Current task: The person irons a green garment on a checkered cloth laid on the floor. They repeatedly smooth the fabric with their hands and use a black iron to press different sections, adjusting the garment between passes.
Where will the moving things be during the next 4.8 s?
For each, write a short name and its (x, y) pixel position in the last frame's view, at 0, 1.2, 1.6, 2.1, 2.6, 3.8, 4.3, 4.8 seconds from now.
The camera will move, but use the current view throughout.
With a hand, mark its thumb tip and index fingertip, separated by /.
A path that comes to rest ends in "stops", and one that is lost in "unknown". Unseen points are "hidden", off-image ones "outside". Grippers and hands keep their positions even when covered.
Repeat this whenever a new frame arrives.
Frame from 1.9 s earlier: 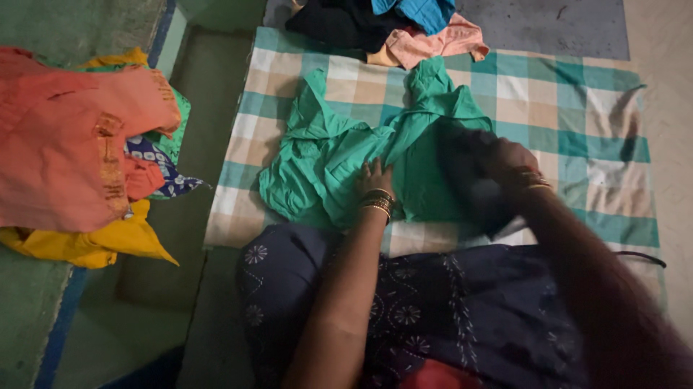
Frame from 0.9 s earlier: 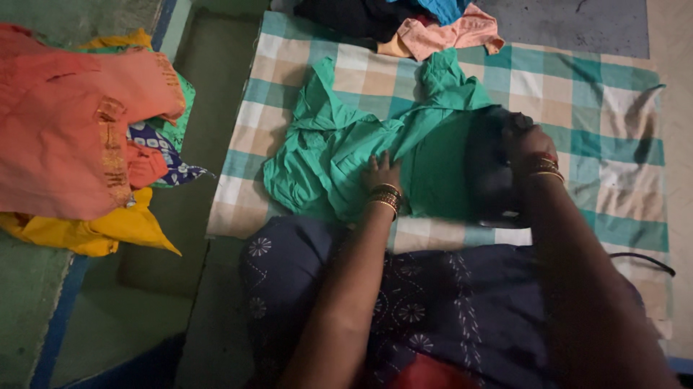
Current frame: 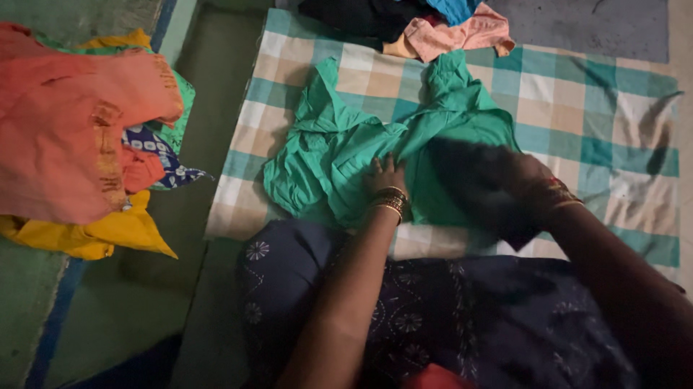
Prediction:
black clothes iron: (487, 187) (478, 150) (480, 187) (487, 216) (606, 140) (659, 179) (649, 174) (649, 174)
left hand: (403, 192)/(402, 160) (403, 166)/(396, 150) (411, 165)/(405, 147) (417, 197)/(425, 177) (437, 211)/(428, 175) (429, 229)/(428, 197) (421, 206)/(421, 203) (452, 224)/(446, 212)
right hand: (486, 167)/(500, 157) (476, 149)/(487, 135) (491, 193)/(500, 175) (505, 229)/(510, 204) (638, 161)/(661, 164) (557, 213)/(570, 198) (467, 285)/(466, 274) (527, 193)/(535, 188)

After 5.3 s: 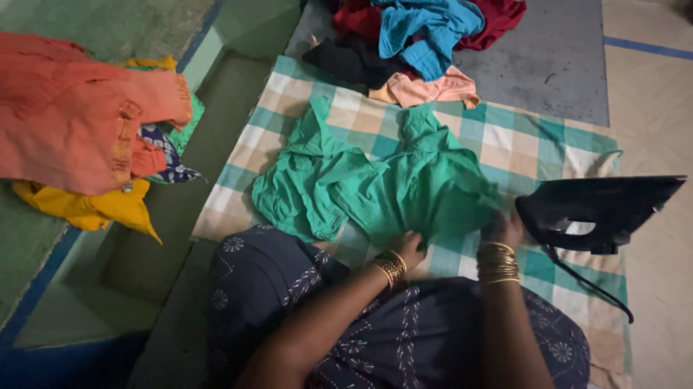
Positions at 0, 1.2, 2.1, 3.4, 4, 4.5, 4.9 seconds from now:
green garment: (374, 182) (340, 167) (354, 185) (330, 174) stops
left hand: (425, 248)/(423, 238) (386, 155)/(388, 154) (319, 142)/(313, 127) (401, 200)/(399, 186) (400, 202)/(396, 203) (392, 204)/(395, 198) (388, 210)/(389, 208)
right hand: (483, 218)/(488, 216) (416, 210)/(432, 196) (473, 208)/(470, 204) (407, 209)/(408, 193) (395, 213)/(401, 210) (400, 216)/(403, 209) (392, 220)/(393, 214)

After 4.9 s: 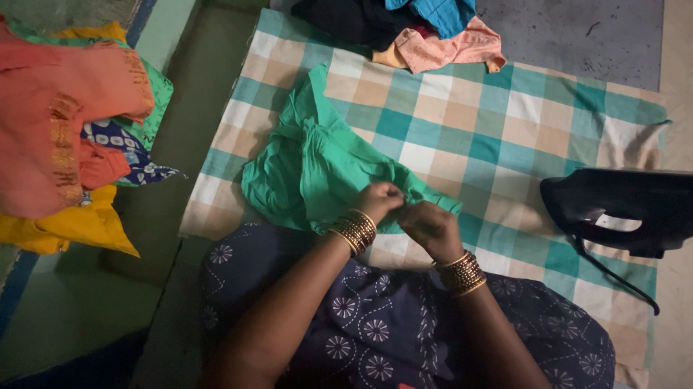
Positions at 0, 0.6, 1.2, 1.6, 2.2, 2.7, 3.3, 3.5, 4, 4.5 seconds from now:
green garment: (328, 168) (329, 165) (328, 166) (324, 163) (326, 163) (342, 165) (374, 181) (374, 186) (380, 186) (390, 181)
left hand: (400, 198)/(401, 195) (411, 194)/(414, 189) (407, 211)/(405, 193) (387, 177)/(377, 170) (408, 199)/(413, 176) (401, 187)/(403, 164) (367, 165)/(361, 152) (377, 165)/(368, 154) (383, 141)/(374, 144) (391, 143)/(384, 134)
right hand: (404, 225)/(405, 220) (413, 215)/(419, 205) (418, 209)/(424, 204) (446, 207)/(458, 192) (413, 214)/(413, 202) (507, 184)/(506, 193) (544, 189)/(545, 184) (513, 212)/(513, 200) (577, 174)/(577, 163) (558, 196)/(548, 195)

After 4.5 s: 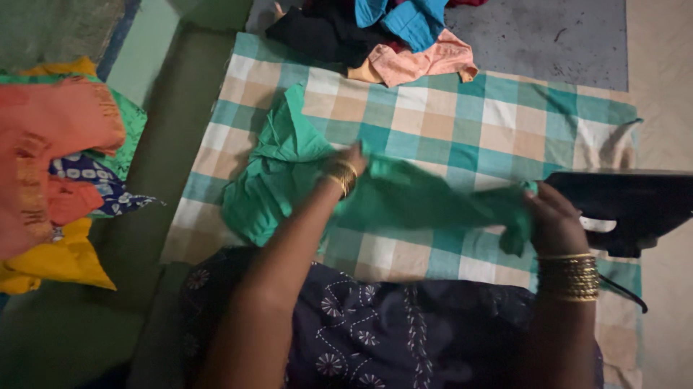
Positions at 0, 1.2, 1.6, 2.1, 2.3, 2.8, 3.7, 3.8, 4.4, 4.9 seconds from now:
green garment: (366, 189) (371, 171) (367, 183) (389, 118) (389, 114) (351, 117) (354, 141) (355, 143) (356, 136) (357, 143)
left hand: (367, 152)/(361, 143) (312, 147)/(279, 132) (335, 109)/(334, 106) (355, 126)/(341, 111) (355, 156)/(343, 153) (260, 142)/(254, 138) (404, 238)/(405, 223) (400, 234)/(400, 217) (381, 218)/(378, 199) (374, 213)/(372, 208)
right hand: (526, 195)/(517, 195) (534, 238)/(514, 226) (493, 210)/(485, 202) (492, 197)/(486, 192) (488, 199)/(484, 196) (474, 194)/(479, 186) (461, 209)/(480, 201) (458, 208)/(474, 200) (474, 202)/(478, 204) (436, 211)/(448, 205)

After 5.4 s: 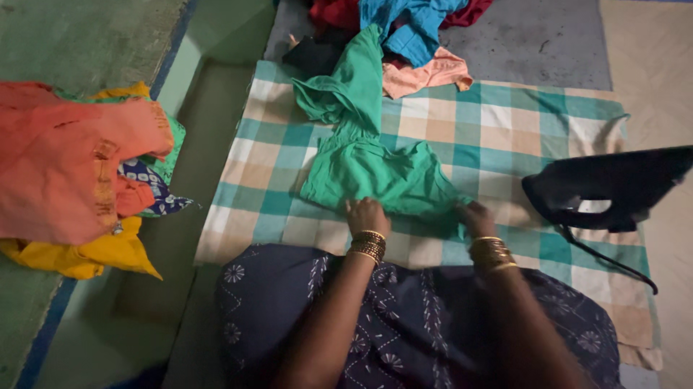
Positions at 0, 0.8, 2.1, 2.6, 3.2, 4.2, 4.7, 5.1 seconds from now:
green garment: (363, 157) (360, 153) (355, 154) (364, 153) (388, 116) (363, 179) stops
left hand: (383, 215)/(376, 208) (419, 220)/(422, 198) (420, 221)/(417, 214) (366, 203)/(375, 190) (302, 115)/(313, 106) (314, 202)/(300, 181) (303, 202)/(298, 195) (315, 188)/(308, 183)
right hand: (457, 206)/(459, 209) (437, 216)/(440, 213) (424, 223)/(428, 207) (481, 193)/(487, 190) (535, 127)/(540, 121) (468, 220)/(477, 219) (481, 224)/(490, 221) (458, 207)/(465, 208)

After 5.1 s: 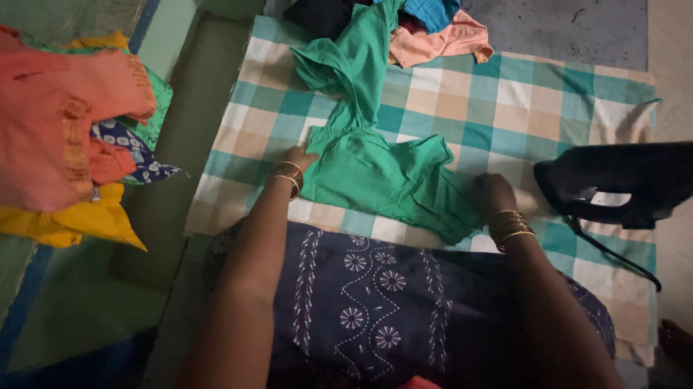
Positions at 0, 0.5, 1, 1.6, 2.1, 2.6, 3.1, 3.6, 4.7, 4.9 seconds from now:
green garment: (366, 153) (369, 155) (361, 148) (366, 146) (367, 144) (370, 142) (358, 146) (352, 144) (368, 143) (369, 140)
left hand: (319, 157)/(311, 151) (325, 158)/(318, 151) (325, 151)/(325, 127) (321, 148)/(319, 124) (317, 149)/(318, 130) (344, 123)/(337, 114) (327, 120)/(319, 120) (328, 129)/(314, 120) (461, 241)/(454, 237) (451, 239)/(465, 233)
right hand: (469, 186)/(476, 188) (398, 150)/(401, 140) (363, 136)/(368, 133) (406, 128)/(411, 125) (404, 133)/(413, 124) (371, 162)/(371, 140) (366, 161)/(368, 135) (361, 162)/(364, 135) (487, 215)/(482, 207) (490, 229)/(480, 212)

